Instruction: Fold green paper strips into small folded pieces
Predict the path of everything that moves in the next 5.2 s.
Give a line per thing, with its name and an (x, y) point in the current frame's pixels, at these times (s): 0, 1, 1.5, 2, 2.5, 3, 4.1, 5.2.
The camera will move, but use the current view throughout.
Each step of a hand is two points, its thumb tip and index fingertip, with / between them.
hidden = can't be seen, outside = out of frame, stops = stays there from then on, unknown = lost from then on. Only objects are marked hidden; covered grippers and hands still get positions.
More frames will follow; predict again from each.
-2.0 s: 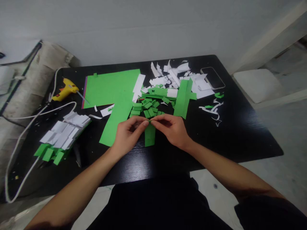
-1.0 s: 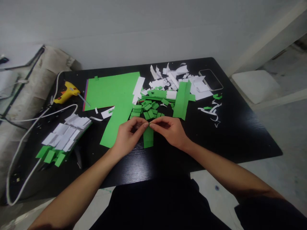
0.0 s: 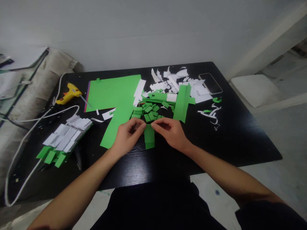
creased green paper strip: (150, 136) (150, 135) (149, 136) (140, 115) (142, 116) (139, 117) (146, 122) (151, 139)
left hand: (146, 125)/(146, 127) (149, 129)/(145, 121) (144, 125)/(147, 122) (147, 125)/(142, 132) (147, 123)/(144, 132) (147, 126)/(147, 133) (143, 125)/(145, 118) (151, 129)/(148, 128)
right hand: (150, 126)/(151, 126) (152, 123)/(154, 123) (154, 123)/(151, 122) (149, 129)/(149, 123) (150, 129)/(150, 121) (152, 127)/(149, 118) (152, 126)/(153, 116) (152, 128)/(149, 124)

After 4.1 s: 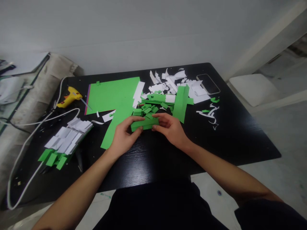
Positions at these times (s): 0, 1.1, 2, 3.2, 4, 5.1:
creased green paper strip: (145, 123) (151, 140) (151, 141) (153, 148) (154, 146) (154, 141)
left hand: (142, 127)/(144, 120) (150, 129)/(147, 129) (148, 127)/(146, 127) (144, 137)/(150, 137) (145, 137)/(152, 135) (151, 128)/(148, 137)
right hand: (151, 127)/(152, 117) (151, 129)/(148, 125) (149, 130)/(146, 124) (149, 135)/(147, 130) (150, 132)/(148, 130) (154, 129)/(148, 128)

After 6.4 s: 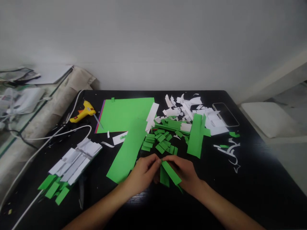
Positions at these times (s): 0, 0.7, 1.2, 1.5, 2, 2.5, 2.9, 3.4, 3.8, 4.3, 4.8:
creased green paper strip: (169, 173) (161, 180) (169, 184) (172, 187) (162, 187) (162, 175) (161, 176) (167, 188) (162, 178) (166, 179) (167, 179)
left hand: (163, 159)/(161, 171) (159, 161)/(160, 162) (157, 172)/(172, 171) (159, 178)/(172, 178) (158, 172)/(164, 172) (154, 174)/(162, 166) (159, 174)/(164, 168) (160, 175)/(168, 177) (162, 179)/(164, 171) (163, 175)/(168, 172) (160, 175)/(166, 171)
right hand: (167, 162)/(161, 163) (164, 164)/(164, 158) (166, 167)/(162, 163) (166, 169)/(161, 165) (164, 167)/(162, 164) (165, 166)/(164, 163) (167, 168)/(165, 161) (167, 168)/(167, 162) (170, 165)/(167, 159) (168, 167)/(168, 162) (168, 169)/(170, 162)

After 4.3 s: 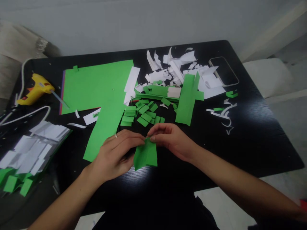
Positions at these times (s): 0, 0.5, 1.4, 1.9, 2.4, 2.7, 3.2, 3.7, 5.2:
creased green paper strip: (146, 154) (147, 153) (144, 160) (144, 160) (145, 159) (145, 158) (148, 156) (149, 149) (139, 151)
left hand: (141, 150)/(147, 146) (139, 150)/(146, 145) (142, 156)/(146, 147) (141, 158)/(147, 146) (141, 158)/(147, 147) (144, 157)/(147, 147) (140, 148)/(141, 139) (142, 139)/(146, 139) (142, 133)/(141, 137)
right hand: (149, 140)/(150, 135) (147, 142)/(151, 134) (147, 146)/(153, 137) (147, 150)/(152, 138) (147, 151)/(151, 138) (147, 150)/(151, 138) (146, 145)/(146, 140) (146, 142)/(149, 135) (146, 140)/(147, 135)

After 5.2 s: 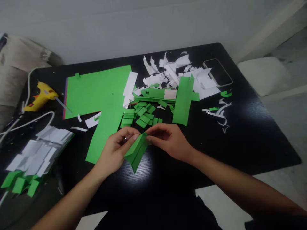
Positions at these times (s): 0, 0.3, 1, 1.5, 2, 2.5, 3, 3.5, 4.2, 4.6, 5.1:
creased green paper strip: (137, 151) (141, 152) (144, 133) (144, 133) (136, 128) (137, 131) (138, 130) (138, 133) (141, 133) (141, 131) (137, 127)
left hand: (140, 134)/(140, 138) (142, 136)/(142, 136) (141, 138)/(138, 127) (141, 137)/(138, 126) (144, 141)/(138, 132) (141, 141)/(138, 129) (141, 141)/(137, 129) (140, 142)/(138, 130) (141, 142)/(139, 131) (141, 142)/(138, 130) (143, 139)/(138, 130)
right hand: (144, 140)/(145, 136) (144, 139)/(147, 135) (146, 139)/(152, 131) (146, 138)/(156, 132) (145, 143)/(144, 136) (142, 143)/(142, 136) (142, 142)/(144, 137) (142, 144)/(142, 133) (141, 143)/(143, 136) (141, 143)/(143, 136) (144, 142)/(147, 139)

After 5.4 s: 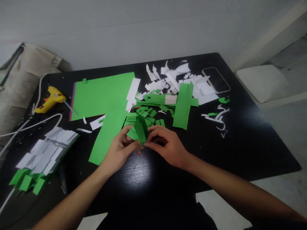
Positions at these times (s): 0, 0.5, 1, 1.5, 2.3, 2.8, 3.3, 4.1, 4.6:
creased green paper strip: (139, 130) (144, 131) (144, 123) (145, 122) (142, 136) (142, 150) (142, 151) (144, 151) (152, 150)
left hand: (143, 140)/(140, 132) (140, 138)/(139, 129) (143, 140)/(136, 126) (142, 142)/(142, 134) (137, 137)/(136, 135) (140, 141)/(140, 140) (142, 142)/(141, 141) (143, 143)/(142, 143) (145, 148)/(147, 138)
right hand: (145, 145)/(147, 143) (145, 145)/(147, 144) (147, 142)/(145, 140) (149, 143)/(144, 138) (154, 140)/(147, 140) (147, 148)/(144, 147) (147, 148)/(144, 148) (145, 147)/(144, 145) (144, 144)/(148, 137)

